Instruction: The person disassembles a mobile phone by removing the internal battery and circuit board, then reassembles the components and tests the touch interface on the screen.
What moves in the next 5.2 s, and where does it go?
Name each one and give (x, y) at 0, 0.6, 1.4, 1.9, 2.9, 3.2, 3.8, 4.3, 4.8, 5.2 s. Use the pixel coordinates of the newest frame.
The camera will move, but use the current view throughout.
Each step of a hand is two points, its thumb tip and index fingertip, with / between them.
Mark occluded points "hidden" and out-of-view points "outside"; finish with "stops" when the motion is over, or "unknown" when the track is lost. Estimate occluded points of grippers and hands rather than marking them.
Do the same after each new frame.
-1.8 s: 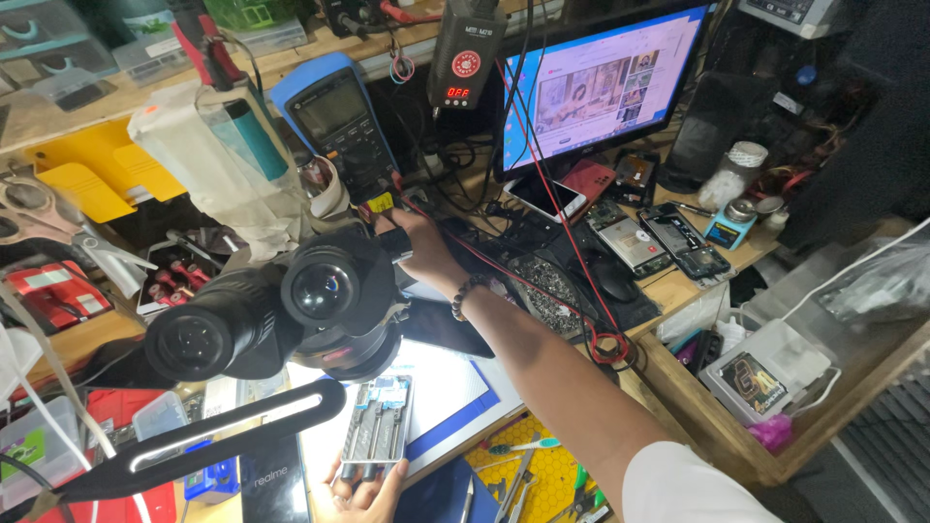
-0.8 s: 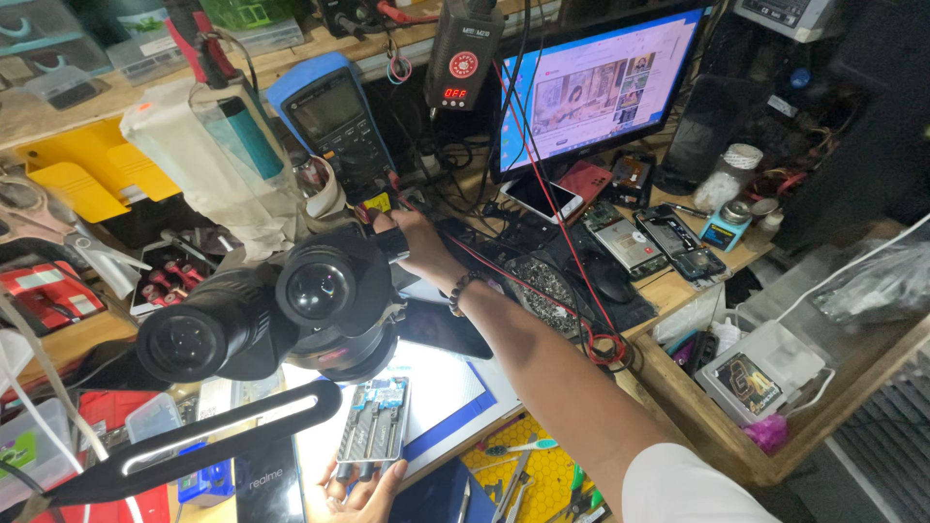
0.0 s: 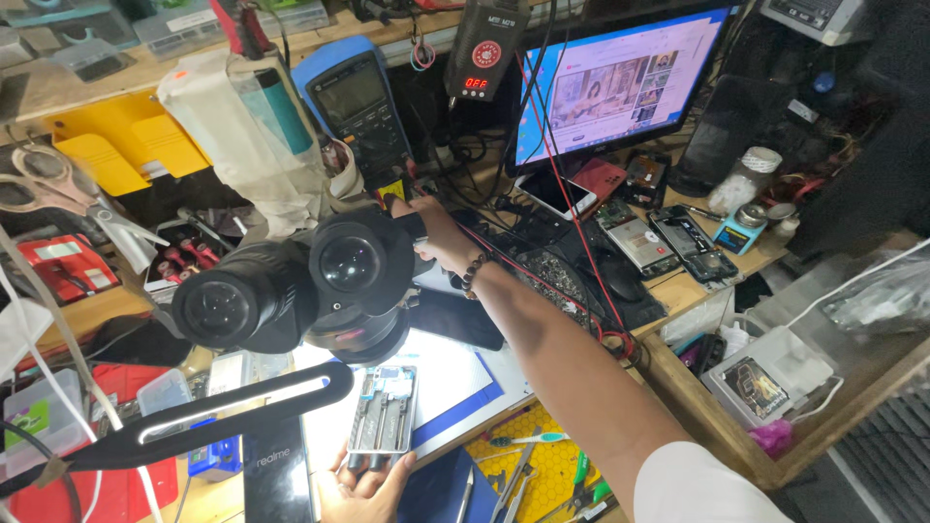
right hand: (392, 207)/(405, 234) (393, 217)/(404, 234) (384, 203)/(396, 236) (387, 196)/(397, 240) (492, 341)/(496, 315) (525, 417)/(524, 390) (533, 476)/(532, 455) (525, 480)/(526, 459) stops

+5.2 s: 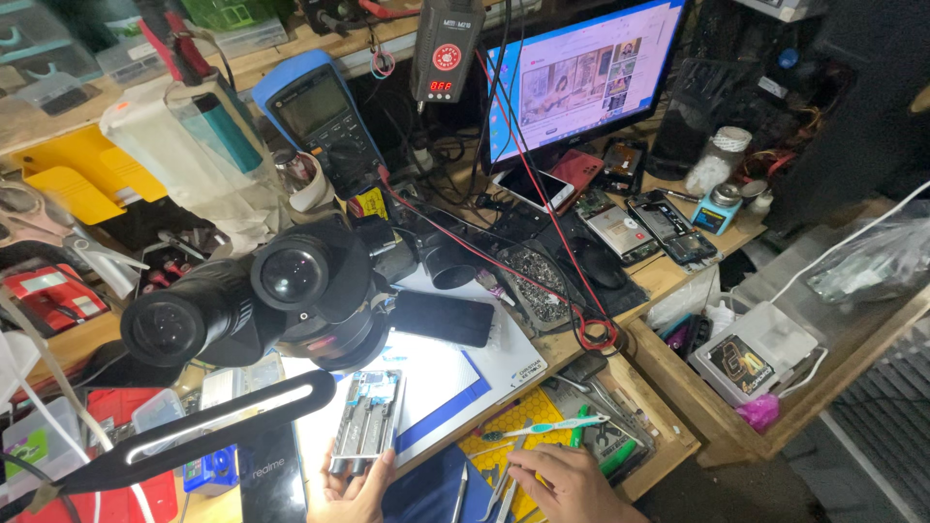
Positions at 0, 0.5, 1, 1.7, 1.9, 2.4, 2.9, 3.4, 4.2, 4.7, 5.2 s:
black and silver circuit board holder: (368, 418) (369, 417) (368, 417) (363, 413) (364, 412) (363, 411) (360, 415) (353, 447) outside outside outside
blue phone circuit board: (376, 386) (377, 387) (376, 386) (371, 384) (372, 382) (372, 381) (367, 385) (361, 416) outside outside outside
silver craft knife: (461, 494) (461, 494) (461, 494) (461, 494) (461, 494) (461, 494) (461, 494) (461, 494) outside outside outside
metal tweezers: (501, 479) (501, 479) (501, 479) (501, 479) (501, 479) (501, 479) (501, 479) (480, 499) hidden hidden (398, 491)
left hand: (384, 458)/(343, 438) (389, 454)/(336, 442) (392, 452)/(337, 438) (385, 449)/(338, 428) (385, 449)/(340, 425) (385, 448)/(337, 429) (380, 456)/(336, 439) (376, 495)/(316, 467) outside outside outside
right hand: (515, 473)/(515, 457) (515, 474)/(514, 456) (514, 469)/(516, 455) (515, 476)/(513, 457) (516, 473)/(515, 456) (517, 472)/(516, 456) (511, 472)/(510, 458) (502, 488)/(498, 471) outside/(438, 519) outside/(447, 514) outside/(386, 510)

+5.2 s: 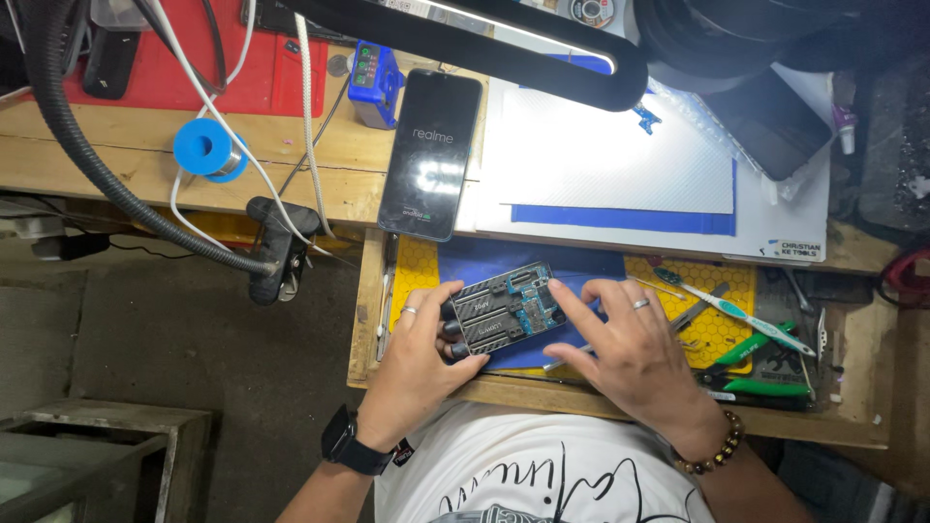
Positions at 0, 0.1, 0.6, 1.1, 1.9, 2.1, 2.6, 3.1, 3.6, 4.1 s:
black and silver circuit board holder: (503, 309) (500, 309) (504, 311) (504, 316) (515, 323) (507, 330) (382, 334) (396, 326) (497, 309) (509, 300)
blue phone circuit board: (532, 304) (529, 303) (531, 303) (531, 307) (541, 317) (533, 325) (414, 320) (428, 313) (526, 308) (535, 302)
small metal shield plate: hidden hidden hidden hidden (483, 292) (483, 292) (472, 305) (490, 311) (583, 294) hidden
left hand: (481, 358)/(460, 284) (481, 357)/(460, 283) (482, 359)/(461, 285) (490, 366)/(465, 300) (488, 373)/(471, 292) (478, 379)/(467, 303) (371, 391)/(336, 315) (386, 378)/(354, 303) (471, 356)/(466, 279) (474, 337)/(463, 265)
right hand: (550, 357)/(557, 285) (545, 363)/(550, 289) (541, 371)/(547, 299) (544, 368)/(551, 308) (558, 367)/(563, 313) (559, 351)/(576, 287) (485, 334)/(491, 292) (489, 330)/(501, 298) (587, 317)/(593, 276) (579, 335)/(577, 280)

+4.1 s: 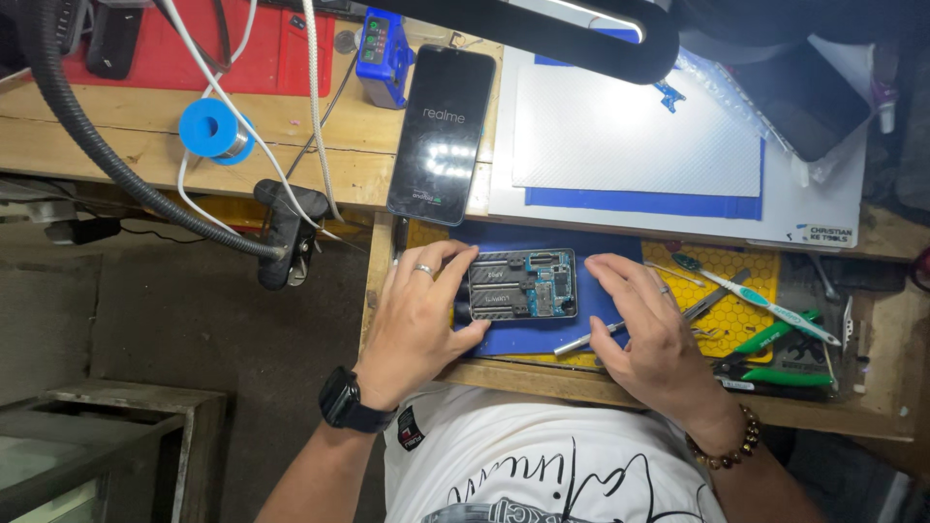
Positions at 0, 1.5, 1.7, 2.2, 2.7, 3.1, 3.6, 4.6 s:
blue phone circuit board: (548, 288) (548, 288) (547, 287) (549, 288) (548, 288) (545, 288) (547, 289) (506, 297)
left hand: (484, 323)/(473, 249) (454, 294)/(455, 279) (454, 302)/(454, 296) (444, 278)/(443, 266) (456, 297)/(452, 280) (455, 312)/(449, 310) (460, 321)/(451, 309) (504, 327)/(489, 253)
right hand: (593, 321)/(592, 264) (554, 322)/(565, 244) (553, 322)/(564, 244) (554, 323)/(563, 245) (553, 322)/(562, 244) (551, 320)/(560, 246) (553, 323)/(560, 248) (556, 341)/(560, 246)

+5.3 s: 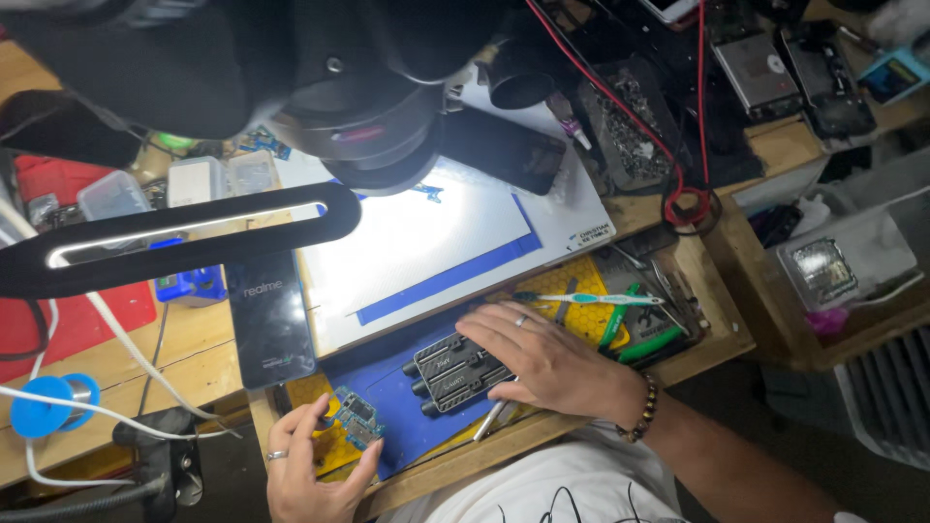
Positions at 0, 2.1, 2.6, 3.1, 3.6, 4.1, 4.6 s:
blue phone circuit board: (356, 418) (347, 435) (353, 435) (409, 461) (420, 503) (364, 505) (349, 511)
opened phone body with orange flex cable: hidden hidden hidden (622, 315) (409, 433) (346, 461) (337, 469)
left hand: (378, 441)/(325, 398) (365, 461)/(312, 416) (373, 459)/(322, 412) (426, 497)/(388, 423) outside/(422, 456) outside/(358, 471) outside/(344, 471)

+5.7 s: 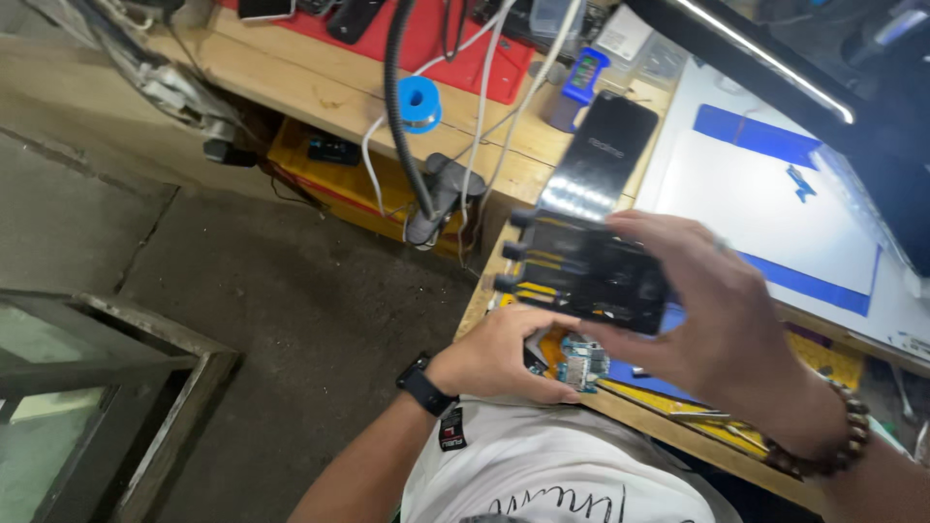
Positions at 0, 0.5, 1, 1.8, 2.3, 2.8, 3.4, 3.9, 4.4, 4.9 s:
black and silver circuit board holder: (589, 273) (181, 166) (165, 121) (196, 134) stops
blue phone circuit board: (581, 362) hidden hidden (547, 348) (580, 346) (630, 284) (630, 278) (625, 273) (612, 263) (608, 266)
opened phone body with orange flex cable: (549, 349) (536, 300) (521, 250) (534, 303) (559, 308) (553, 310) (556, 314) (553, 319) (547, 320) (547, 325)
left hand: (567, 402)/(577, 340) (543, 387)/(536, 324) (507, 384)/(507, 331) (549, 394)/(543, 316) (585, 406)/(565, 310) (532, 312)/(513, 260) (536, 313)/(532, 272) (533, 320)/(533, 277) (535, 317)/(531, 275) (540, 327)/(534, 281)
right hand: (588, 333)/(615, 224) (205, 210)/(212, 127) (199, 149)/(179, 80) (600, 338)/(605, 319) (604, 356)/(592, 344) (639, 294)/(640, 272) (649, 281)/(651, 259) (641, 283)/(643, 260) (649, 274)/(628, 258) (636, 281)/(622, 258)

